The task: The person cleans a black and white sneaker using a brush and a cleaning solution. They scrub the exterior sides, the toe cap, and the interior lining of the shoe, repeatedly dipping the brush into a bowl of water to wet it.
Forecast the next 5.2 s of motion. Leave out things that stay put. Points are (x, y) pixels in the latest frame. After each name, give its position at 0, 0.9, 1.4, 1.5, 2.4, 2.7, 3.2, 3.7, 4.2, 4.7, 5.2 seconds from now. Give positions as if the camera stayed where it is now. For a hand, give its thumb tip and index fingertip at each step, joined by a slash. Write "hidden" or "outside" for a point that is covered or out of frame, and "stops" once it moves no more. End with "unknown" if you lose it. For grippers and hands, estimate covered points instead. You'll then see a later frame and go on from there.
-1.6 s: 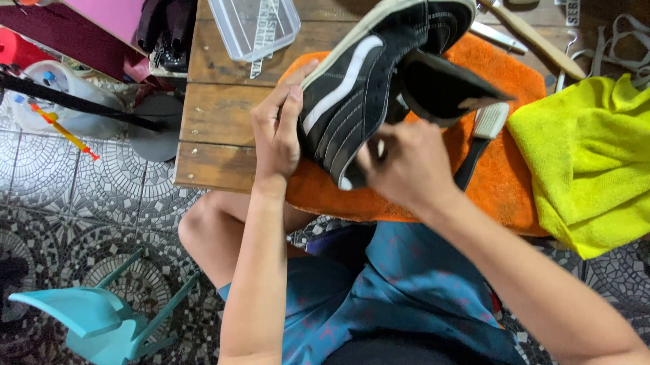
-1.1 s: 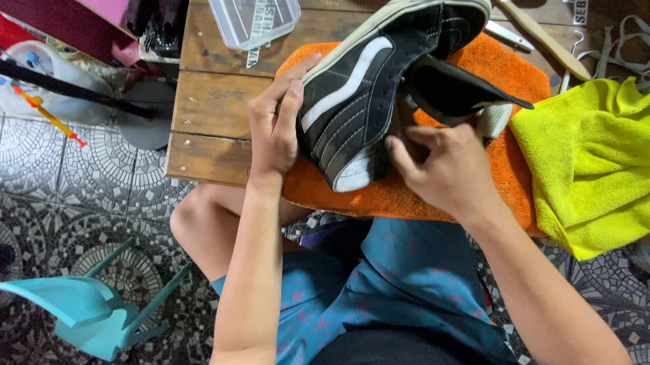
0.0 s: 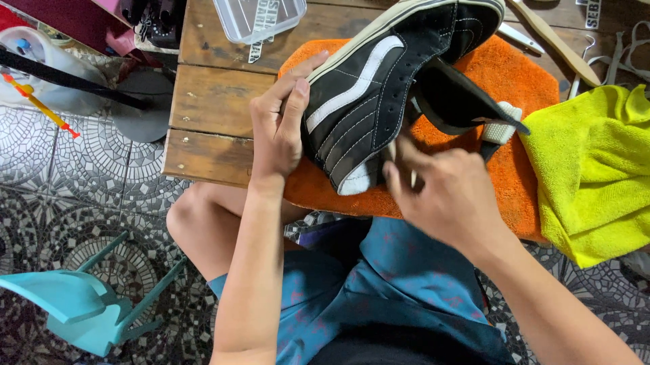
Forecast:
black and white high-top sneaker: (386, 86) (386, 87) (386, 88) (386, 88) (380, 88) (380, 90) (392, 86) (396, 85) (391, 85) (382, 82) (367, 89)
wooden block brush with brown bristles: (399, 162) (412, 141) (378, 182) (377, 178) (382, 190) (376, 188) (430, 228) (418, 139) (448, 156) (485, 177) (554, 99)
left hand: (303, 85)/(323, 61) (304, 83)/(324, 58) (304, 84)/(323, 60) (304, 86)/(323, 61) (301, 88)/(322, 61) (299, 87)/(322, 63) (331, 74)/(343, 63) (382, 32)/(339, 79) (382, 35)/(368, 84) (375, 27)/(386, 42) (322, 54)/(342, 15)
right hand: (391, 169)/(396, 175) (409, 155)/(416, 154) (365, 185)/(371, 166) (371, 180)/(385, 169) (390, 195)/(384, 185) (389, 196)/(384, 169) (440, 232)/(427, 207) (394, 134)/(409, 104) (399, 135)/(400, 139) (486, 154)/(474, 163) (556, 80)/(538, 128)

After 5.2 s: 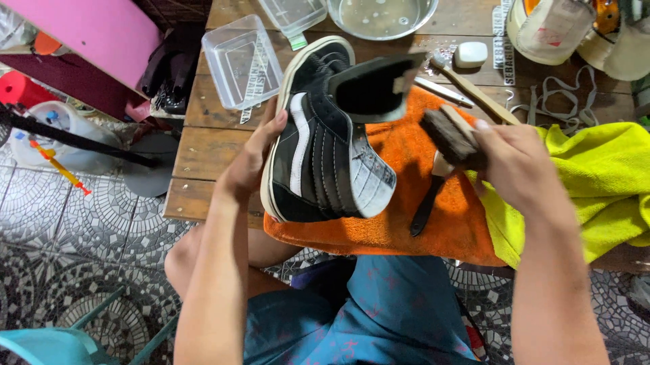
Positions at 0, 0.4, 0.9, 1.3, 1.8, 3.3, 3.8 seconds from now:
black and white high-top sneaker: (325, 137) (331, 146) (328, 136) (323, 138) (324, 135) (314, 124) (329, 132)
wooden block brush with brown bristles: (453, 137) (440, 109) stops
bamboo toothbrush: (475, 92) (458, 80) (452, 83) (470, 79) (471, 65) (461, 23) (445, 30)
left hand: (286, 114)/(303, 87) (294, 131)/(299, 86) (298, 120)/(290, 92) (288, 125)/(284, 113) (282, 118)/(295, 97) (263, 162)/(271, 158) (295, 118)/(278, 146)
right hand: (471, 124)/(468, 161) (466, 88)/(467, 111) (455, 100)/(465, 89) (475, 81)/(477, 83) (480, 68)/(479, 68) (473, 32)/(475, 33) (458, 40)/(461, 41)

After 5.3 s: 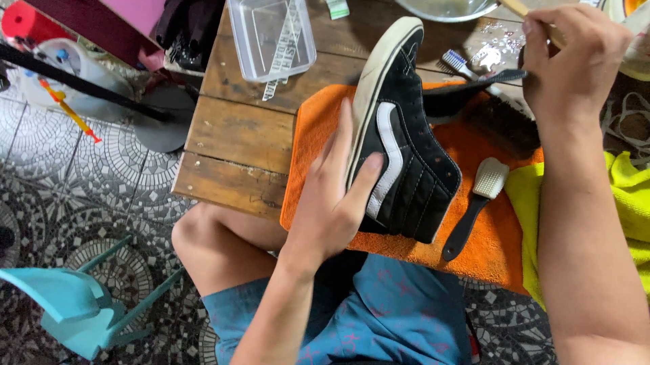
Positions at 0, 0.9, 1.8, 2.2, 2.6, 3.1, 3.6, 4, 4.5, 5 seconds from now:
black and white high-top sneaker: (403, 142) (383, 145) (380, 138) (381, 135) (368, 135) (373, 137) (390, 150) (385, 144) (384, 145) (380, 142)
bamboo toothbrush: (530, 16) (536, 27) (513, 5) (522, 10) (506, 10) (510, 8) (539, 11) outside (438, 168) (412, 155)
left hand: (373, 160)/(346, 105) (328, 214)/(290, 164) (342, 134)/(333, 79) (349, 89)/(358, 60) (318, 92)/(334, 71) (341, 90)/(358, 64) (357, 111)/(367, 77) (350, 112)/(363, 82) (350, 116)/(362, 84) (347, 117)/(356, 86)
right hand: (534, 22)/(528, 18) (536, 24)/(530, 22) (528, 15)/(522, 14) (516, 13)/(531, 13) (514, 24)/(520, 14) (515, 22)/(518, 11) (553, 18)/(556, 12) outside (462, 209)/(460, 211) (437, 187)/(428, 197)

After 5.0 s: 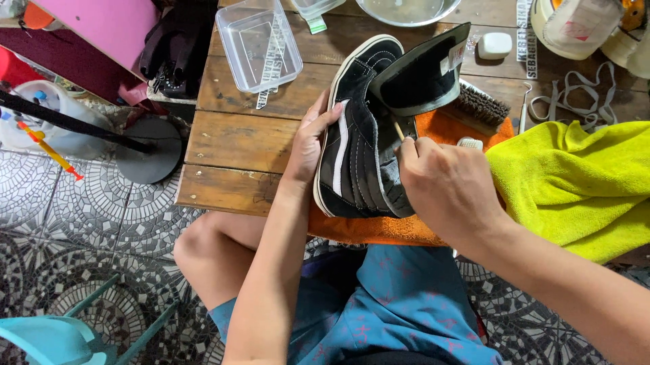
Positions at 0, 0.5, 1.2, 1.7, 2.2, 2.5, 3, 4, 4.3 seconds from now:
bamboo toothbrush: (399, 133) (390, 129) (392, 146) (420, 137) (429, 129) (416, 130) (407, 134) (412, 138) (418, 122)
left hand: (339, 106)/(342, 83) (345, 106)/(344, 78) (339, 107)/(340, 79) (338, 108)/(342, 83) (345, 108)/(347, 80) (348, 107)/(350, 79) (347, 106)/(353, 75) (346, 106)/(349, 76) (344, 106)/(348, 77)
right hand: (424, 158)/(418, 168) (413, 165)/(398, 150) (419, 181)/(398, 164) (470, 168)/(439, 134) (461, 144)/(452, 142) (446, 154)/(421, 137) (429, 154)/(452, 169) (434, 152)/(463, 169) (425, 130)/(462, 159)

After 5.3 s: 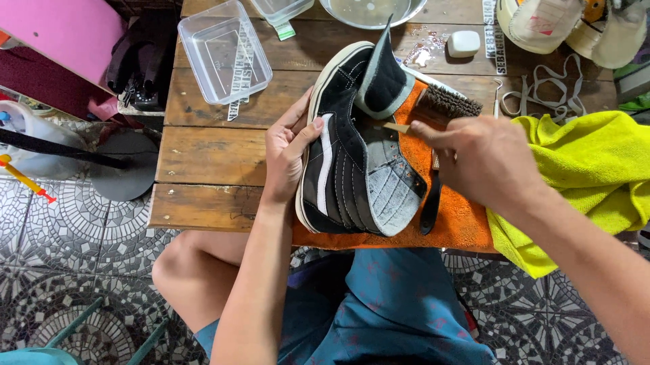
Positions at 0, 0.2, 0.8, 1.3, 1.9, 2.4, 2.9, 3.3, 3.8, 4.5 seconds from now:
bamboo toothbrush: (402, 129) (404, 146) (399, 132) (400, 131) (404, 147) (412, 137) (396, 131) (398, 134) (419, 140) (415, 141)
left hand: (323, 120)/(318, 86) (324, 121)/(319, 86) (326, 117)/(318, 85) (324, 119)/(332, 99) stops
right hand: (432, 136)/(426, 145) (453, 162)/(431, 164) (432, 153)/(407, 145) (440, 145)/(419, 142) (448, 156)/(428, 155) (447, 143)/(430, 149) (419, 136)/(427, 149) (433, 140)/(420, 143) (470, 144)/(434, 141) (459, 155)/(440, 149)

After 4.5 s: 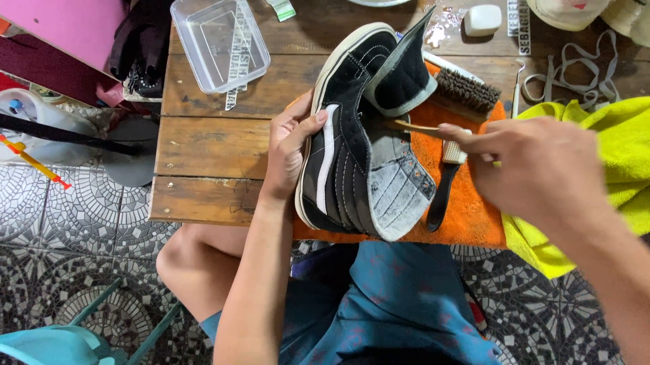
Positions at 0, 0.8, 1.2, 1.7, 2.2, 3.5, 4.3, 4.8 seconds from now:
bamboo toothbrush: (425, 130) (429, 130) (426, 129) (408, 119) (405, 137) (390, 140) (395, 153) (403, 154)
right hand: (473, 145)/(452, 138) (458, 139)/(452, 139) (450, 135)/(472, 168) (445, 136)/(415, 119) (452, 163)/(418, 139) (440, 131)/(405, 134) (443, 140)/(413, 144) (450, 133)/(420, 140)

